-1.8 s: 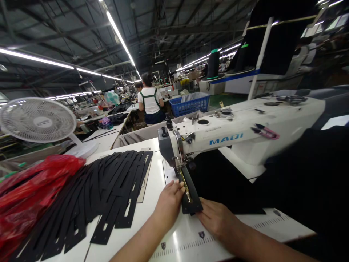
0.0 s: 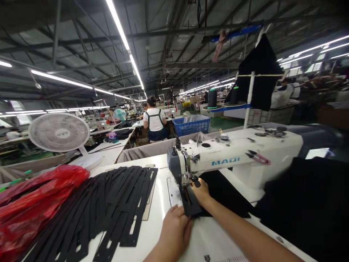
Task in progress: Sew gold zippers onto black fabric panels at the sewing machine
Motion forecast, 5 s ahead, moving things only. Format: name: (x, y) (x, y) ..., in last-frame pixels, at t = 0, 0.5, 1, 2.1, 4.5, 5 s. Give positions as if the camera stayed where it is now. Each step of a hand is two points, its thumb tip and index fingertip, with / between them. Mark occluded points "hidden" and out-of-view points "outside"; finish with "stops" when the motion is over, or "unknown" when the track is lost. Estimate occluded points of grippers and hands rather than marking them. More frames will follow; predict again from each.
black fabric panel with gold zipper: (218, 194) (217, 194) (212, 186) (214, 184) (216, 212) (217, 207)
left hand: (189, 222)/(194, 221) (188, 216)/(195, 216) (185, 202)/(189, 202) (184, 195)/(185, 197) (201, 238)/(209, 224) (211, 226)/(216, 218)
right hand: (190, 182)/(189, 188) (207, 221)/(194, 214) (201, 205)/(193, 202) (194, 195)/(186, 194) unknown

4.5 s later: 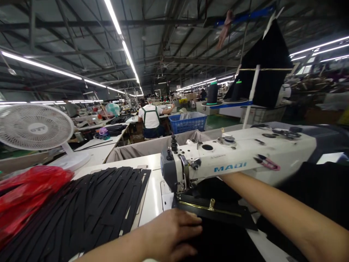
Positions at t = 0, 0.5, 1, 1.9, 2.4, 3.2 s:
black fabric panel with gold zipper: (218, 229) (217, 219) (217, 236) (222, 249) (219, 247) (219, 242)
left hand: outside/(210, 245) (210, 243)/(217, 234) (179, 216)/(183, 208) (178, 208)/(183, 206) (178, 205)/(181, 206) (178, 202)/(180, 205)

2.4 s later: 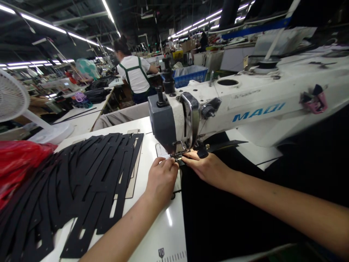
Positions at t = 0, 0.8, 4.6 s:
black fabric panel with gold zipper: (221, 200) (221, 197) (237, 199)
left hand: (174, 167)/(178, 167) (174, 164)/(177, 166) (180, 190)/(188, 172)
right hand: (190, 162)/(182, 162) (187, 160)/(181, 162) (228, 131)/(226, 140)

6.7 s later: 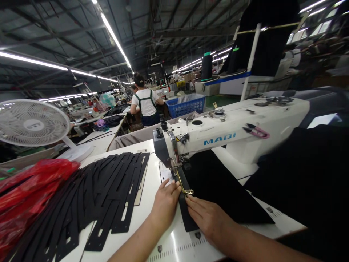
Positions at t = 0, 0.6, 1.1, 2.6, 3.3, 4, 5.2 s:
black fabric panel with gold zipper: (218, 189) (209, 176) (210, 174) (204, 173) (207, 170) (205, 165) (201, 163)
left hand: (176, 192)/(184, 189) (175, 184)/(181, 181) (174, 198)/(182, 185) (174, 189)/(176, 191) (176, 191)/(180, 189) (176, 183)/(178, 180) (174, 178)/(177, 178)
right hand: (195, 213)/(184, 209) (188, 193)/(177, 189) (182, 173)/(183, 175) (217, 164)/(223, 165) (187, 193)/(180, 184) (183, 180)/(177, 176) (181, 176)/(176, 179)

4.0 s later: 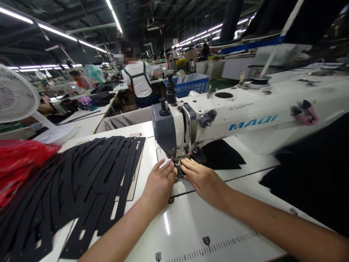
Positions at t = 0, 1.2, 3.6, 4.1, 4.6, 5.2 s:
black fabric panel with gold zipper: (215, 156) (210, 153) (215, 199) (217, 193) (227, 202) (226, 198)
left hand: (177, 175)/(179, 172) (174, 169)/(177, 169) (188, 233)/(202, 207) (205, 227)/(206, 188) (176, 178)/(178, 172) (177, 171)/(179, 174)

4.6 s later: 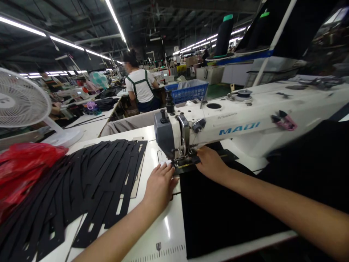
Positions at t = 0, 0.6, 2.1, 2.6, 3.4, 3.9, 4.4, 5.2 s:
black fabric panel with gold zipper: (221, 200) (220, 196) (206, 187) (201, 181) (237, 209) outside hidden hidden
black slotted facing strip: hidden hidden hidden hidden hidden hidden (119, 194) (161, 188)
left hand: (176, 179)/(177, 173) (177, 172)/(178, 175) (171, 171)/(175, 167) unknown
right hand: (186, 155)/(186, 156) (188, 171)/(180, 168) (185, 167)/(183, 165) (184, 165)/(183, 163) (199, 229)/(200, 182) unknown

